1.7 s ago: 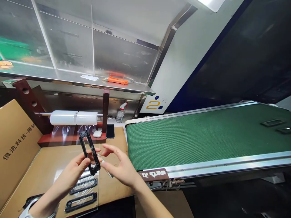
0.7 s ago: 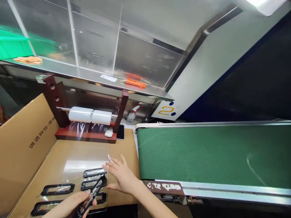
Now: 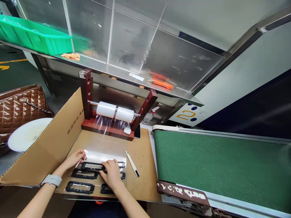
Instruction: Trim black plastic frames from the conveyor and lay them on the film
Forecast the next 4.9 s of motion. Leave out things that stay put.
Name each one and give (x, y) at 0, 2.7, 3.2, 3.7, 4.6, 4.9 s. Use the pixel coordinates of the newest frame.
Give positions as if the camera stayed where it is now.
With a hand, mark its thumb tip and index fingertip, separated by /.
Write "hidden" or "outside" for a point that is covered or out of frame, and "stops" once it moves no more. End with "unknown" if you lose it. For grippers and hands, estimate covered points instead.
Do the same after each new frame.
black plastic frame: (94, 167) hidden hidden hidden (85, 164) (85, 164)
black plastic frame: hidden outside outside (162, 165) hidden hidden
right hand: (100, 172)/(101, 164) outside unknown

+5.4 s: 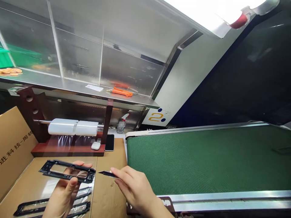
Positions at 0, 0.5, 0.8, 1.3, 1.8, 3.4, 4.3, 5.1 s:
black plastic frame: (68, 171) (83, 170) (87, 170) (91, 163) (90, 166) (83, 177) (82, 201) hidden
white utility knife: (114, 176) (127, 171) (131, 172) (139, 172) (142, 175) hidden (110, 184) (110, 184)
left hand: (75, 175)/(78, 163) (95, 172)/(93, 162) (99, 173)/(95, 162) (103, 168)/(97, 156) (102, 170)/(98, 158) unknown
right hand: (118, 180)/(111, 169) (133, 174)/(123, 167) (136, 175)/(126, 169) (138, 176)/(128, 167) (137, 180)/(127, 170) (90, 185)/(89, 185) (102, 184)/(97, 171) unknown

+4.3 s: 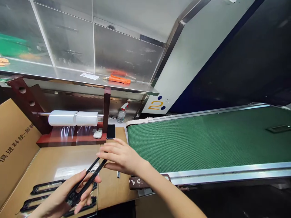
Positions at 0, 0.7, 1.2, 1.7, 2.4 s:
black plastic frame: (87, 180) hidden (64, 174) (63, 171) (87, 168)

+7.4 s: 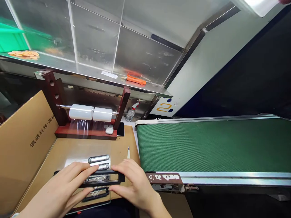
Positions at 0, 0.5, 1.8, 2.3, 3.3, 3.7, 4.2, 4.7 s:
black plastic frame: (98, 179) (92, 186) (88, 150) (91, 167) (64, 156) (69, 171) (82, 165) (108, 146)
white utility knife: (128, 154) (128, 154) (134, 154) (138, 157) (132, 165) (127, 174) (128, 178) (133, 172)
left hand: (88, 186)/(96, 167) (74, 198)/(80, 175) (76, 157)/(81, 142) (75, 176)/(84, 156) (79, 168)/(85, 156) (91, 180)/(92, 164) (96, 177)/(95, 159) (118, 150)/(115, 145)
right hand: (109, 190)/(111, 169) (103, 199)/(107, 173) (133, 151)/(132, 155) (138, 153)/(135, 152) (130, 166)/(128, 155) (129, 177)/(120, 170) (123, 181)/(117, 170) (130, 161)/(128, 158)

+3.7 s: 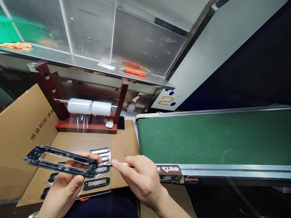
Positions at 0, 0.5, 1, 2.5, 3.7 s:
black plastic frame: (61, 161) (76, 156) (105, 139) (48, 183) (72, 155)
white utility knife: (122, 165) (123, 168) (132, 164) (121, 159) (121, 159)
left hand: (84, 170)/(87, 154) (89, 167)/(91, 150) (116, 143)/(113, 137) (39, 179)/(51, 196) (62, 142)/(65, 141)
right hand: (124, 168)/(114, 161) (118, 171)/(113, 161) (130, 154)/(128, 150) (71, 170)/(64, 163) (81, 158)/(80, 152)

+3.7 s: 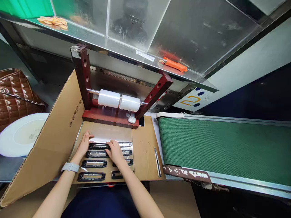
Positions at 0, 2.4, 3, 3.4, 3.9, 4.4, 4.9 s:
black plastic frame: (99, 146) hidden hidden hidden hidden (146, 164) (146, 164)
black plastic frame: hidden outside hidden (154, 143) (137, 163) (142, 167) (112, 148)
white utility knife: (157, 162) hidden hidden hidden hidden hidden (154, 156)
right hand: (106, 150)/(106, 144) outside unknown

